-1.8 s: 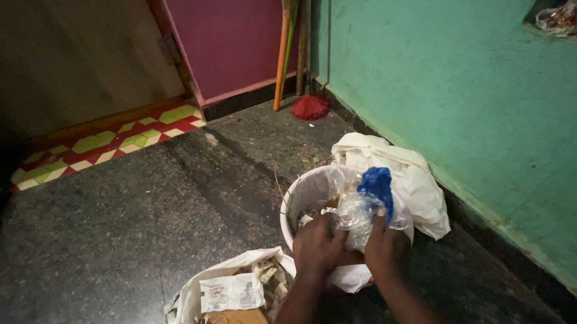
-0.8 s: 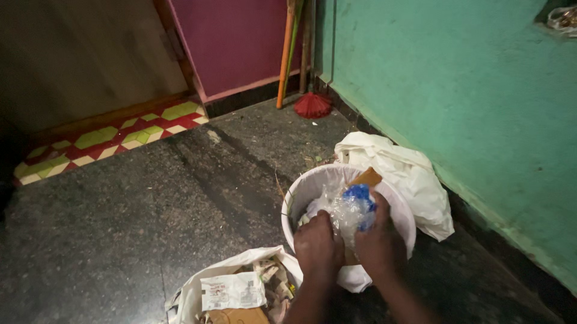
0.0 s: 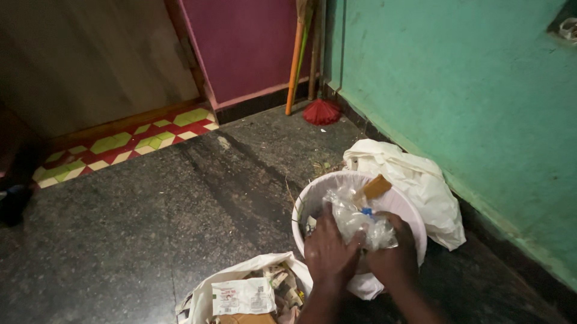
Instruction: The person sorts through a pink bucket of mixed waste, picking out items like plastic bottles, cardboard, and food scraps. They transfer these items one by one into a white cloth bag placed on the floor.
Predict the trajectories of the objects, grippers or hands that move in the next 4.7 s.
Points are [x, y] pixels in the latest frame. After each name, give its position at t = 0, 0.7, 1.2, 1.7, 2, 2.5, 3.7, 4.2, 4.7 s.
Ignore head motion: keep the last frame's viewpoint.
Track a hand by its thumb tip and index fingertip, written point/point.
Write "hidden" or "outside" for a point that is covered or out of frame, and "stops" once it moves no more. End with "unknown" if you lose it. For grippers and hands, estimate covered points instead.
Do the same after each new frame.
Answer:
clear and blue plastic bundle: [361, 221] [382, 216] [358, 214] [354, 217] [348, 223] [372, 222] [354, 214] stops
left hand: [362, 233]/[324, 203] [342, 228]/[327, 205] [342, 229]/[322, 208] [343, 232]/[331, 212] [339, 231]/[335, 223] [352, 216]/[340, 203] [352, 227]/[344, 215] [359, 230]/[330, 208] [363, 227]/[341, 204]
right hand: [367, 241]/[379, 218] [386, 232]/[395, 217] [371, 234]/[383, 213] [357, 244]/[393, 197] [347, 261]/[358, 207] [372, 235]/[387, 210] [355, 241]/[383, 195] [369, 244]/[377, 205] [371, 238]/[377, 204]

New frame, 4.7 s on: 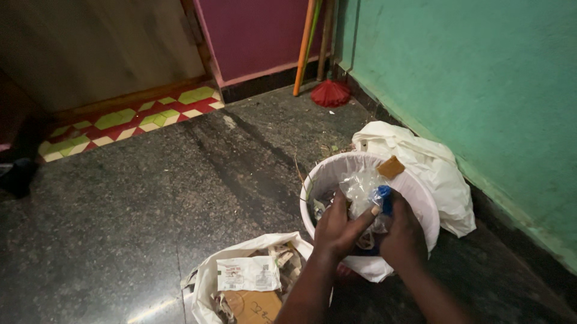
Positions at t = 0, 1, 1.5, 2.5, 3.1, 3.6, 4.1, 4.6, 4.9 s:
clear and blue plastic bundle: [368, 195] [371, 197] [370, 198] [373, 199] [371, 196] [376, 196] [376, 193] [372, 194] [358, 189]
left hand: [377, 210]/[353, 186] [381, 211]/[361, 187] [381, 212]/[353, 190] [384, 213]/[359, 191] [385, 212]/[347, 187] [386, 213]/[356, 193] [387, 214]/[346, 183] [382, 213]/[366, 194] [361, 200]/[344, 176]
right hand: [382, 222]/[390, 188] [375, 225]/[391, 190] [383, 222]/[391, 190] [378, 231]/[395, 193] [376, 230]/[391, 193] [372, 218]/[390, 201] [377, 221]/[389, 198] [395, 220]/[394, 192] [354, 239]/[376, 179]

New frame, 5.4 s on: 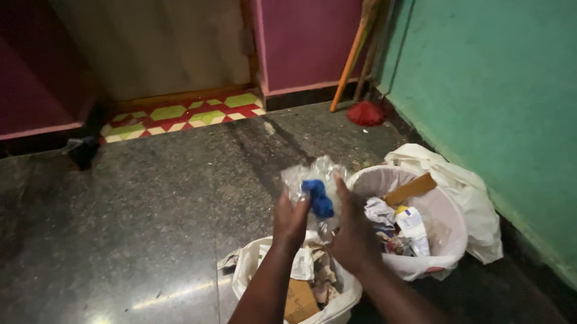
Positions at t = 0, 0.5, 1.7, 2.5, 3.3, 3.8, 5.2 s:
clear and blue plastic bundle: [316, 192] [296, 262] [302, 265] [307, 270] [304, 256] [303, 261] [308, 251]
left hand: [309, 197]/[306, 183] [297, 264]/[276, 229] [281, 247]/[272, 222] [275, 228]/[271, 227] [278, 240]/[268, 214] [281, 234]/[278, 230] [297, 250]/[302, 238]
right hand: [324, 233]/[342, 178] [313, 286]/[313, 240] [308, 296]/[297, 262] [315, 295]/[315, 279] [291, 297]/[300, 247] [296, 285]/[290, 263] [303, 267]/[308, 245]

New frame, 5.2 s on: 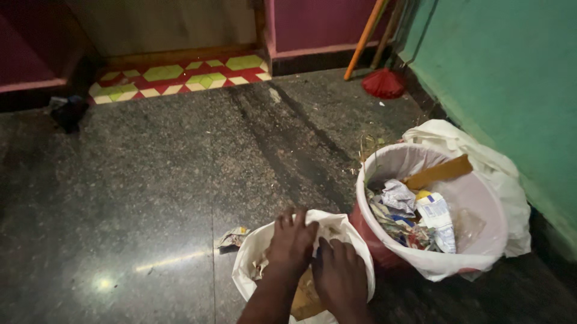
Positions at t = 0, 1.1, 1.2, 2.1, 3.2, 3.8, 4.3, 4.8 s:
clear and blue plastic bundle: [321, 243] [339, 236] stops
crumpled newspaper wad: [417, 230] [417, 230] [417, 230] [426, 218] [436, 213] [442, 213] [429, 205] [429, 204]
left hand: [308, 240]/[314, 228] [401, 203]/[405, 192] [408, 201]/[414, 186] [408, 209]/[413, 180] [434, 212]/[411, 192] [426, 231]/[416, 182] [418, 226]/[408, 190] [433, 226]/[430, 192]
right hand: [314, 262]/[321, 237] [410, 216]/[419, 200] [423, 217]/[433, 197] [408, 238]/[408, 218] [451, 205]/[452, 201] [471, 200]/[468, 194] [435, 206]/[438, 195] [436, 207]/[447, 188]

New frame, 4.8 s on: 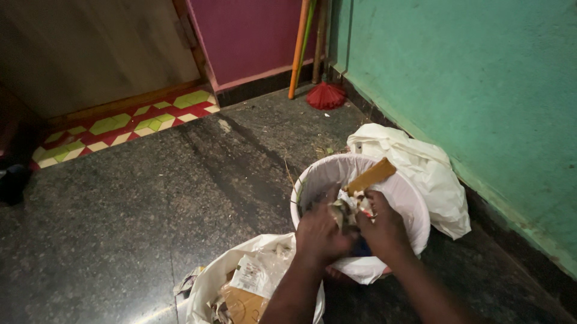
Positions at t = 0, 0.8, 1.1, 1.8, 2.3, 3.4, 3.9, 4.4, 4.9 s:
crumpled newspaper wad: [352, 212] [348, 201] [349, 208] [352, 217] [347, 206] [358, 208] [357, 205] [326, 208] [248, 226]
left hand: [356, 232]/[349, 200] [347, 228]/[341, 212] [350, 233]/[339, 219] [349, 232]/[339, 219] [351, 232]/[342, 204] [363, 236]/[347, 186] [362, 228]/[342, 184] [333, 227]/[308, 185] [238, 246]/[223, 208]
right hand: [359, 213]/[368, 192] [347, 216]/[351, 219] [350, 218]/[361, 203] [349, 219]/[357, 217] [350, 214]/[351, 195] [357, 205]/[355, 191] [368, 188]/[349, 189] [343, 187]/[327, 184] [273, 206]/[255, 208]

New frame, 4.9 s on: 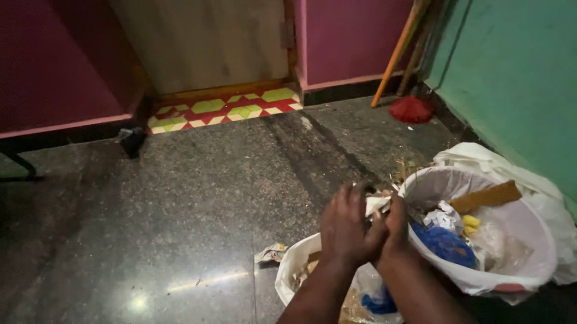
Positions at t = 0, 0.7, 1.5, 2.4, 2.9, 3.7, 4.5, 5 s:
clear and blue plastic bundle: [371, 295] [371, 295] [371, 295] [371, 295] [364, 278] [372, 271] [371, 269] [369, 252]
crumpled newspaper wad: [376, 204] [339, 255] [319, 271] [322, 269] [313, 278] [313, 278] [313, 278] hidden
left hand: [379, 217]/[367, 180] [345, 266]/[329, 239] [304, 285]/[290, 272] [300, 268]/[286, 261] [348, 287]/[336, 245] [360, 294]/[353, 253] [361, 295]/[356, 283] [363, 264]/[345, 249]
right hand: [390, 194]/[371, 192] [347, 248]/[338, 244] [320, 295]/[318, 264] [322, 290]/[321, 256] [359, 283]/[354, 259] [379, 266]/[384, 247] [399, 247]/[405, 240] [366, 253]/[371, 230]

